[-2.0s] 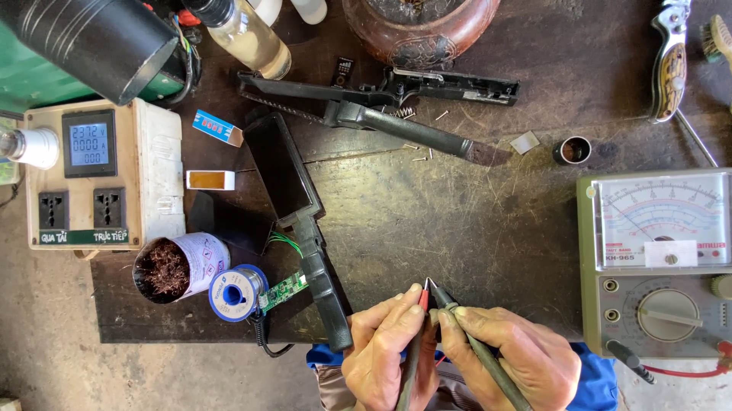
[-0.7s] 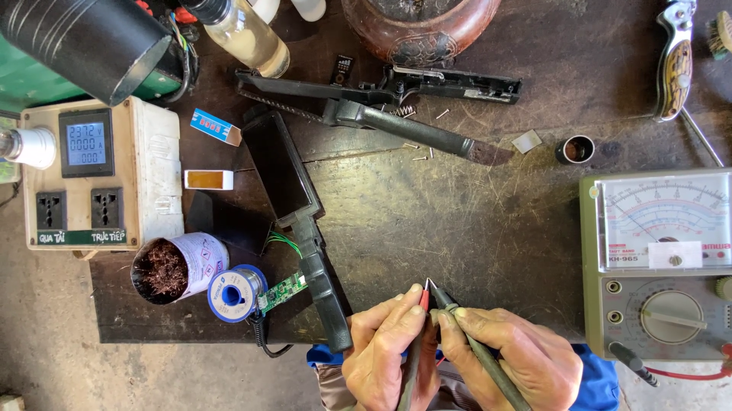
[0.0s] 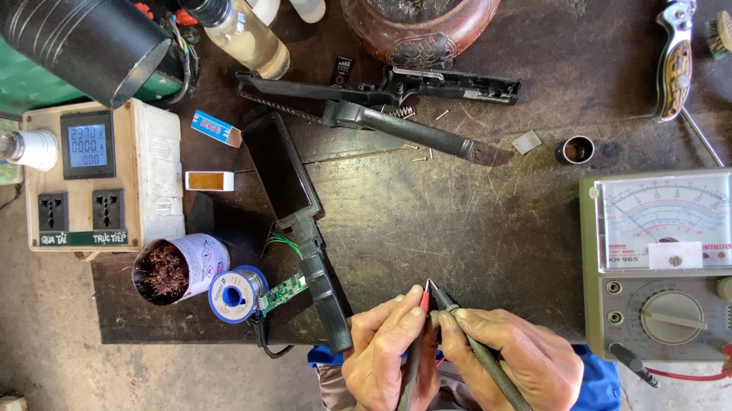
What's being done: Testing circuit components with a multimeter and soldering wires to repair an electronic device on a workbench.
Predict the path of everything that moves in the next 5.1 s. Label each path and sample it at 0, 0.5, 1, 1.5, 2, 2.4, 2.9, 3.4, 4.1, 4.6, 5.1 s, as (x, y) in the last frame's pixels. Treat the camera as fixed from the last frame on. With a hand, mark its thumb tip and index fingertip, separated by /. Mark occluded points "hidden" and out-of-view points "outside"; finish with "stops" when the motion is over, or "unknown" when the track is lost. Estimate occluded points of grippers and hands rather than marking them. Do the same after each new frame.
red-tipped multimeter probe: (414, 352) (416, 350) (416, 348) (418, 349) (422, 363) outside outside outside outside outside outside
black multimeter probe: (477, 347) (478, 345) (477, 344) (479, 346) (505, 381) outside outside outside outside outside outside
left hand: (437, 308)/(422, 311) (439, 306)/(424, 309) (440, 309)/(425, 308) (439, 309)/(426, 308) (440, 333)/(435, 318) outside outside outside outside outside/(443, 402) outside
right hand: (443, 317)/(462, 327) (443, 317)/(461, 329) (444, 315)/(459, 327) (446, 314)/(462, 329) (470, 349)/(487, 363) outside outside outside outside outside outside

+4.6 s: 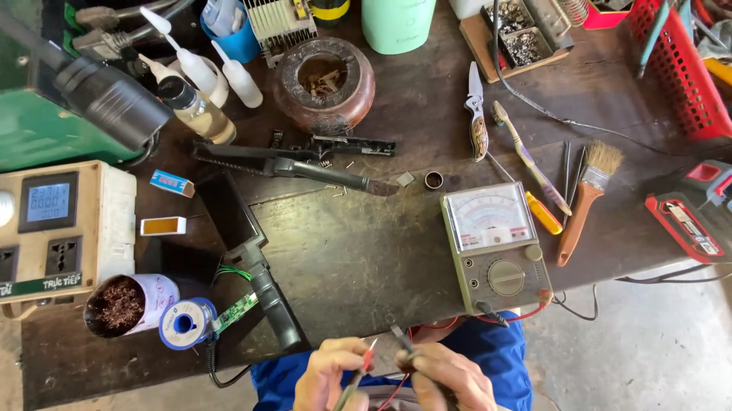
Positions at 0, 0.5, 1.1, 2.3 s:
red-tipped multimeter probe: (352, 386) outside (322, 364) (323, 348)
black multimeter probe: (424, 366) (396, 388) (399, 322) (407, 305)
left hand: (366, 386)/(362, 364) (357, 407)/(351, 410) (337, 341)/(327, 327) (335, 329)/(333, 314)
right hand: (417, 365)/(415, 361) (368, 409)/(370, 394) (383, 327)/(372, 293) (371, 299)/(382, 293)

